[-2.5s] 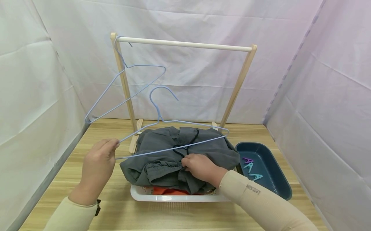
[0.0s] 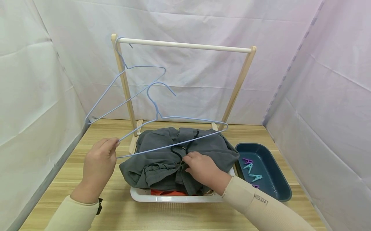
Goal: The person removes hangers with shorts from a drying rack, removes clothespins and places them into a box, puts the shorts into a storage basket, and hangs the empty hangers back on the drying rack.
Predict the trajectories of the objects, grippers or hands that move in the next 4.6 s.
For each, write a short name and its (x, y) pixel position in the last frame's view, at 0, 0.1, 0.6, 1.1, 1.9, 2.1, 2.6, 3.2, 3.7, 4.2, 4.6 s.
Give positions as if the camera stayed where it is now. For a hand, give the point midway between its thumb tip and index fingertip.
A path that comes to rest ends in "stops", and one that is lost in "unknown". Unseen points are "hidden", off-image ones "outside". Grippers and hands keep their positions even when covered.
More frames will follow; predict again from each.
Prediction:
light blue wire hanger: (165, 130) (165, 130) (164, 127) (164, 125) (166, 122) (167, 121) (171, 116) (178, 107) (184, 101) (191, 89) hidden
left hand: (116, 143) (116, 142) (114, 141) (115, 140) (119, 138) (120, 136) (124, 131) (132, 119) (141, 111) (149, 97) unknown
right hand: (185, 167) (186, 166) (196, 164) (214, 162) (237, 170) (237, 175) (237, 180) (235, 185) (234, 188) unknown

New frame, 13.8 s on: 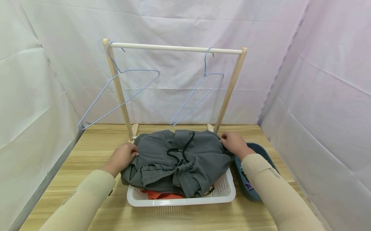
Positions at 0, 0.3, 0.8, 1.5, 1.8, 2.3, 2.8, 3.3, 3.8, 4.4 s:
left hand: (136, 155) (137, 153) (138, 148) (140, 146) (140, 146) (140, 150) (140, 148) (141, 146) (149, 147) (163, 155)
right hand: (221, 140) (220, 138) (217, 137) (214, 138) (214, 139) (215, 138) (215, 135) (211, 134) (210, 143) (209, 163)

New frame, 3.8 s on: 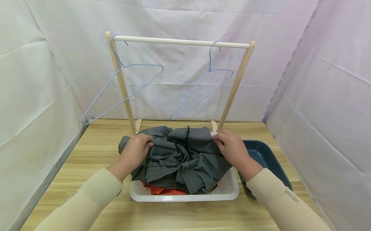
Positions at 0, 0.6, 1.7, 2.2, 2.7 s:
left hand: (152, 143) (166, 152) (182, 173) (181, 176) unknown
right hand: (214, 141) (212, 161) (202, 180) (199, 180) unknown

